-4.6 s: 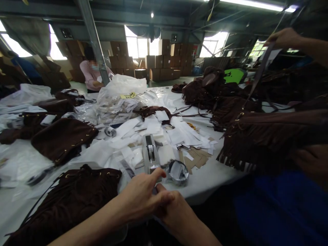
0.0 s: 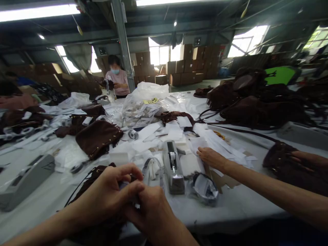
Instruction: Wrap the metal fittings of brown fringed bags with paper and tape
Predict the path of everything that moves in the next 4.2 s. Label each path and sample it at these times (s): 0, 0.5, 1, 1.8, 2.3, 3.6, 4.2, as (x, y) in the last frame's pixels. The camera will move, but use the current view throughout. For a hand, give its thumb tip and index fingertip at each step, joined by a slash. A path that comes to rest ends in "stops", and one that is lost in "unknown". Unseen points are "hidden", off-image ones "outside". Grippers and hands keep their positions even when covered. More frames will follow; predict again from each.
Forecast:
coiled strap in clear plastic sleeve: (131, 190) (118, 138) (98, 117) (130, 138) (137, 147) (106, 135) (127, 143)
left hand: (141, 188)/(139, 184) (134, 141)/(134, 136) (99, 85)/(102, 100) (146, 121)/(143, 125) (149, 151)/(145, 145) (109, 116)/(107, 118) (125, 121)/(124, 126)
right hand: (119, 209)/(121, 195) (115, 157)/(121, 152) (119, 150)/(123, 142) (126, 143)/(137, 145) (136, 152)/(138, 149) (126, 164)/(132, 151) (126, 145)/(131, 147)

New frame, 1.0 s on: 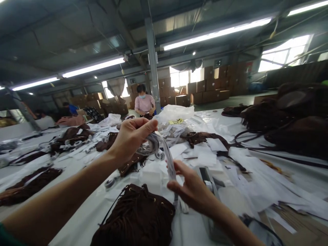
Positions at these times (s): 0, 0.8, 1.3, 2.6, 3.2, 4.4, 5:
coiled strap in clear plastic sleeve: (151, 144) (172, 164) (177, 173) (145, 156) (164, 167) hidden hidden
left hand: (159, 122)/(156, 132) (192, 151)/(185, 152) (194, 181)/(186, 173) (150, 140)/(146, 141) (165, 146)/(161, 150) unknown
right hand: (168, 176)/(164, 167) (168, 168)/(177, 171) (174, 179)/(174, 175) (161, 189)/(165, 176) (163, 169)/(165, 171) unknown

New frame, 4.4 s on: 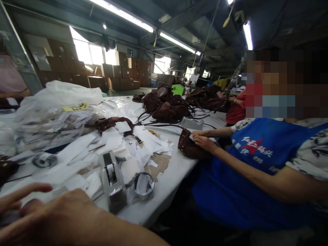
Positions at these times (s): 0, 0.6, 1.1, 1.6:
coiled strap in clear plastic sleeve: hidden hidden (31, 217) outside

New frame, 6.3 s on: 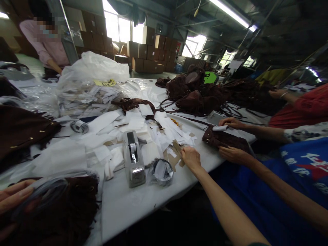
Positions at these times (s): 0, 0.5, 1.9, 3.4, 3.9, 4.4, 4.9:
coiled strap in clear plastic sleeve: hidden (24, 188) (54, 189) (36, 206) (37, 202) (45, 204) (44, 203)
brown and white paper strip: (178, 149) hidden (30, 182) (48, 178) (51, 190) (51, 181) (50, 181)

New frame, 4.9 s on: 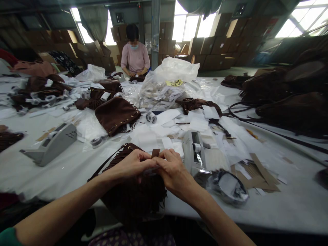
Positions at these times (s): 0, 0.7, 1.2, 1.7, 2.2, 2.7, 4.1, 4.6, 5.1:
coiled strap in clear plastic sleeve: (152, 167) (152, 165) (151, 168) (155, 167) (152, 171) (154, 170) (156, 173) (154, 174) (153, 173)
brown and white paper strip: (155, 154) (155, 158) (154, 158) (153, 159) (153, 163) (154, 162) (155, 165) stops
left hand: (157, 162)/(155, 171) (154, 166)/(151, 173) (154, 158)/(154, 162) (155, 160)/(155, 161) (154, 163)/(154, 164) stops
right hand: (159, 166)/(152, 164) (160, 163)/(160, 142) (163, 161)/(154, 158) (178, 175)/(176, 161) (203, 163)/(200, 168) (206, 182)/(202, 187) (213, 182)/(210, 194) (213, 179)/(209, 189) (212, 180)/(208, 187)

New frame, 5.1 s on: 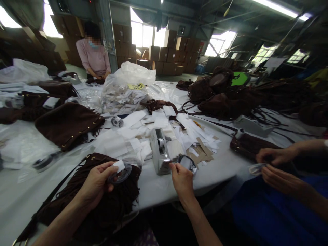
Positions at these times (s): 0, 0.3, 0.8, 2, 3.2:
coiled strap in clear plastic sleeve: (120, 173) (120, 173) (124, 175) (125, 173) (133, 168)
brown and white paper strip: (119, 166) (119, 165) (123, 169) (126, 167) (128, 164)
piece of clear tape: (168, 161) (168, 163) (135, 195) (128, 170) hidden
left hand: (120, 167)/(121, 165) (119, 168)/(120, 166) (124, 171)/(127, 167) (126, 161)/(123, 167) (129, 163)/(125, 158)
right hand: (172, 163)/(170, 170) (171, 166)/(173, 178) (139, 190)/(139, 196) (129, 171)/(127, 175) (127, 171)/(121, 172)

